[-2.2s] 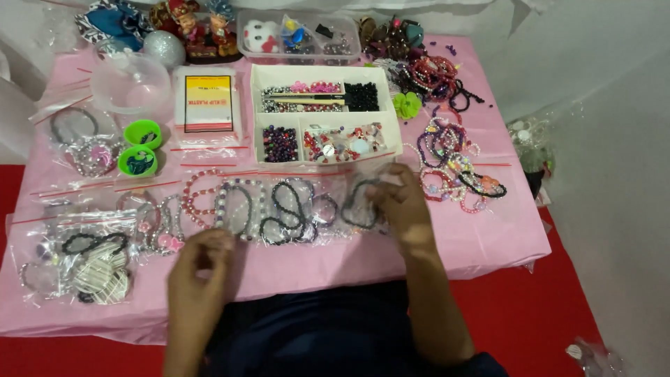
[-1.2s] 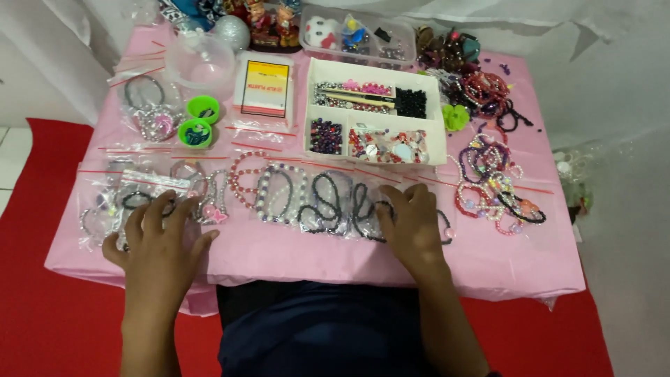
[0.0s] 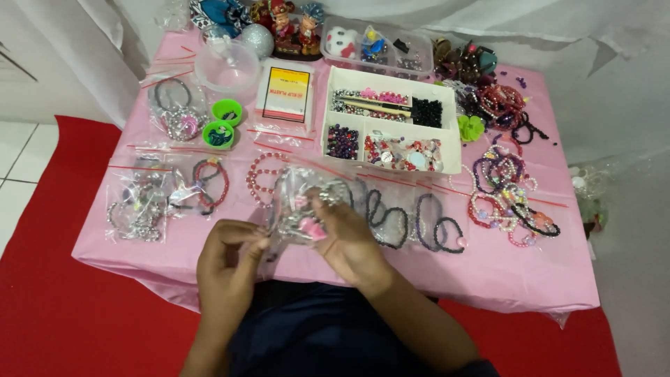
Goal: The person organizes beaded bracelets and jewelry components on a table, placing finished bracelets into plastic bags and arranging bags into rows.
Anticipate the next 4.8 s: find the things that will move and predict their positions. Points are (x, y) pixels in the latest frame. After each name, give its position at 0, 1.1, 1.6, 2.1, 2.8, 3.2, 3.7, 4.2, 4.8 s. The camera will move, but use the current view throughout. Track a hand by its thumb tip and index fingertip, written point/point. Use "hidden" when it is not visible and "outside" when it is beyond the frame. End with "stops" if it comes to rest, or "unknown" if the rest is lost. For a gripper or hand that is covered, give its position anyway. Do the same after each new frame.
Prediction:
bag with white striped bracelet and black beads: (295, 207) (470, 219) (438, 221) (430, 220) stops
bag with silver bracelet and pink charm: (314, 212) (501, 231) (467, 227) (472, 228) (460, 228) stops
bag with red bead bracelet: (210, 183) (210, 183) (210, 183) (210, 183) (210, 183) (210, 183) (202, 171) (296, 198) (301, 159)
bag with dark bracelet and cream charm: (186, 195) (186, 195) (186, 195) (186, 195) (186, 195) (199, 183) (183, 174) (263, 215) (236, 187)
left hand: (263, 238)/(257, 240) (368, 248)/(371, 232) (425, 259)/(432, 221) (376, 247)/(388, 219) (181, 213)/(175, 196) (218, 196)/(186, 187) (198, 187)/(186, 185) (267, 217)/(254, 210) (221, 186)/(221, 168)
right hand: (317, 205)/(306, 202) (489, 218)/(494, 212) (457, 212)/(464, 221) (483, 214)/(495, 198) (430, 238)/(421, 233) (399, 242)/(388, 238) (380, 236)/(372, 236) (282, 208)/(278, 173) (303, 144)/(301, 146)

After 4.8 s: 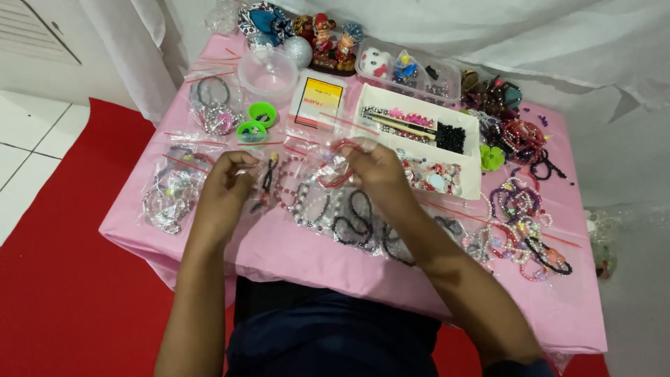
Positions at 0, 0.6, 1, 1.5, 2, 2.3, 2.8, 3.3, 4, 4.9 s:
bag with red bead bracelet: (335, 164) (334, 179) (304, 191) stops
bag with dark bracelet and cream charm: (266, 183) (287, 190) (284, 184) stops
bag with red bracelet and pastel charms: (182, 180) (182, 180) (182, 180) (182, 180) (182, 180) (192, 171) (309, 235) (335, 207) (314, 202) (312, 208)
bag with purple bead bracelet: (181, 165) (181, 165) (181, 165) (181, 165) (181, 165) (189, 161) (307, 221) (290, 217) (248, 186) (254, 188)
bag with silver bead bracelet: (165, 207) (165, 207) (165, 207) (165, 207) (173, 209) (178, 210) (276, 280) (283, 262) (252, 244) (256, 246)
left hand: (252, 181)/(255, 164) (263, 177)/(273, 165) (271, 184)/(275, 168) (281, 213)/(280, 199) (190, 187)/(145, 155) (190, 178)/(175, 176) (300, 254)/(308, 228) (304, 226)/(303, 218) (255, 205)/(249, 201) (260, 206)/(253, 203)
right hand: (339, 150)/(336, 152) (340, 159)/(331, 156) (313, 168)/(312, 169) (320, 157)/(324, 155) (314, 205)/(313, 192) (327, 260)/(322, 258) (314, 247)/(325, 218) (381, 178)/(365, 190) (341, 172)/(340, 164) (313, 180)/(303, 168)

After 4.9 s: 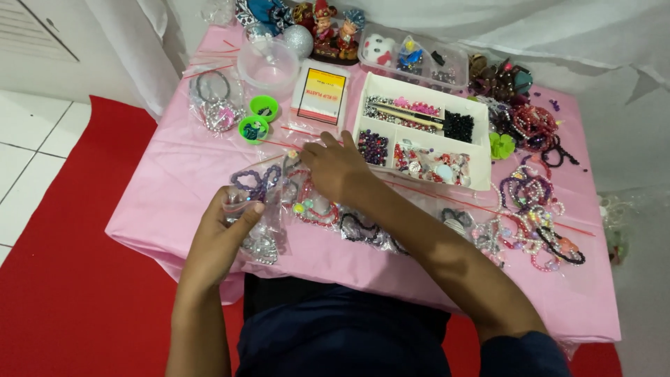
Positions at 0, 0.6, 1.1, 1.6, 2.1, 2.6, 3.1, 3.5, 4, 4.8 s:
bag with purple bead bracelet: (256, 184) (285, 186) (340, 178) (363, 192) (355, 230) (320, 274) (339, 280) (241, 188) (226, 176) (324, 277)
bag with silver bead bracelet: (261, 242) (282, 244) (251, 211) (235, 188) (247, 190) (241, 193) stops
left hand: (263, 202)/(256, 199) (284, 212)/(276, 195) (263, 204)/(226, 194) (235, 159)/(222, 161) (250, 160)/(228, 135) (311, 265)/(306, 267) (339, 277)/(334, 269) (226, 182)/(221, 175) (207, 164)/(211, 167) (287, 241)/(292, 209)
right hand: (317, 173)/(306, 161) (302, 179)/(299, 173) (367, 171)/(352, 168) (377, 210)/(366, 190) (364, 226)/(356, 216) (330, 275)/(337, 253) (343, 260)/(343, 260) (378, 230)/(371, 225) (408, 245)/(398, 243) (340, 266)/(330, 255)

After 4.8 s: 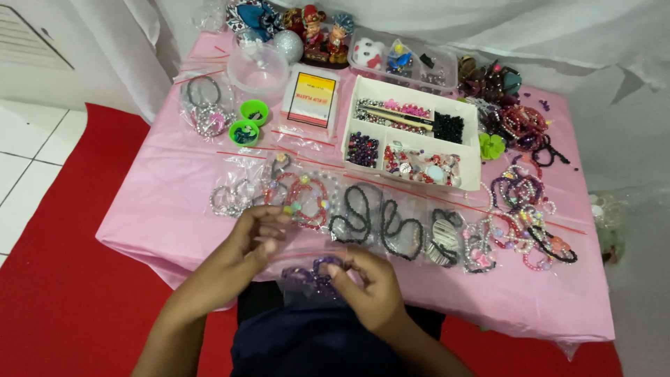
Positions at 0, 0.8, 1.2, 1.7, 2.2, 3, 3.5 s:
bag with purple bead bracelet: (315, 280) (295, 267) (220, 191) (227, 187) stops
left hand: (275, 244)/(281, 212) (278, 250)/(285, 255) (201, 161)/(203, 170) (214, 161)/(187, 140) (255, 195)/(244, 160) (257, 197)/(244, 165) (262, 195)/(241, 166)
right hand: (329, 268)/(320, 257) (337, 251)/(332, 244) (393, 273)/(379, 272) (546, 251)/(532, 248) (468, 262)/(479, 235) (480, 271)/(480, 248) (575, 260)/(562, 251)

